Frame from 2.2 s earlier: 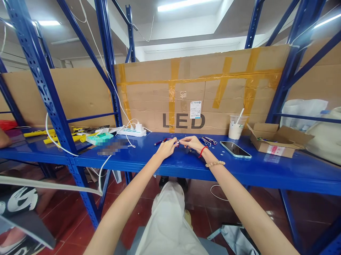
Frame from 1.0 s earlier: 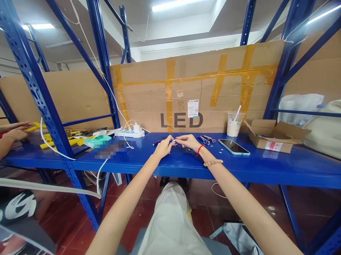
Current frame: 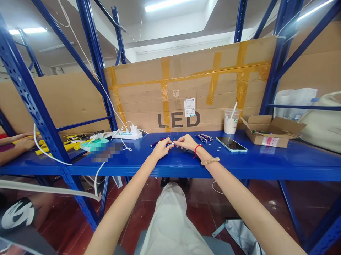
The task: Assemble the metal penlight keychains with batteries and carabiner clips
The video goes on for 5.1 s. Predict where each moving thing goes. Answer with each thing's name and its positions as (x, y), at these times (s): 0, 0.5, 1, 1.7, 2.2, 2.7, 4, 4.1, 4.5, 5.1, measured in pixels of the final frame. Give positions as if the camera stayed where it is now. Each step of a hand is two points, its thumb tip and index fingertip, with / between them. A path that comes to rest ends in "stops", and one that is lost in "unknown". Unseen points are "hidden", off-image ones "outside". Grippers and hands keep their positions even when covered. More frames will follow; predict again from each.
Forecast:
right hand: (172, 142)/(176, 147) (172, 140)/(175, 145) (173, 141)/(174, 139) (173, 141)/(175, 142) (173, 142)/(177, 145) (173, 139)/(176, 142) stops

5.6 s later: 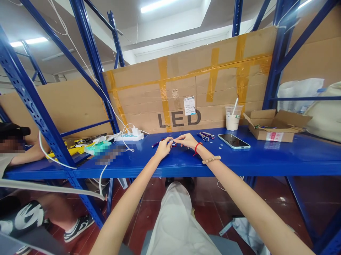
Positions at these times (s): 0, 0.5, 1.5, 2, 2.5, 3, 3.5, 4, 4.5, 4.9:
small metal penlight body: (173, 141) (173, 140) (173, 141) (172, 141) (163, 138) (166, 139) (165, 138) (168, 141) stops
left hand: (172, 141)/(174, 140) (173, 141)/(176, 141) (173, 142)/(174, 143) (171, 140)/(173, 140) (168, 139)/(166, 138) (170, 140)/(168, 139) (169, 138)/(168, 137) (174, 143)/(171, 141) stops
right hand: (173, 140)/(174, 141) (174, 141)/(175, 140) (171, 141)/(174, 143) (171, 141)/(173, 145) (179, 138)/(180, 141) (185, 139)/(187, 139) (184, 137)/(181, 135) (174, 148)/(173, 147) stops

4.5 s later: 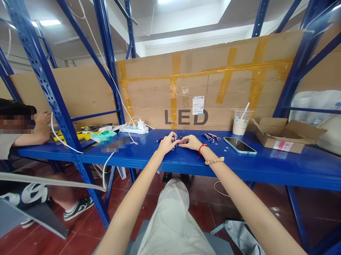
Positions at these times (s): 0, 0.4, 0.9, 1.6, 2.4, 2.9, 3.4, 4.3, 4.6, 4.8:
right hand: (179, 145)/(179, 144) (180, 145)/(179, 144) (180, 145)/(179, 144) (181, 145)/(181, 145) (181, 137)/(180, 137) (179, 138)/(179, 137) (180, 141)/(180, 141) (179, 137)/(179, 138) (180, 137)/(179, 136) (180, 137)/(179, 136)

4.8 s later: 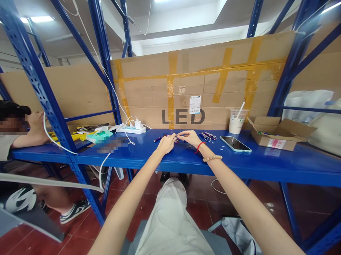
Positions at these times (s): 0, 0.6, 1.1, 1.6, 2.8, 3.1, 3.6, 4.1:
right hand: (177, 137)/(176, 135) (177, 140)/(178, 139) (175, 145)/(177, 145) (177, 143)/(177, 143) (180, 141)/(178, 140) (173, 142)/(170, 137) (180, 139)/(178, 132) (180, 139)/(178, 133)

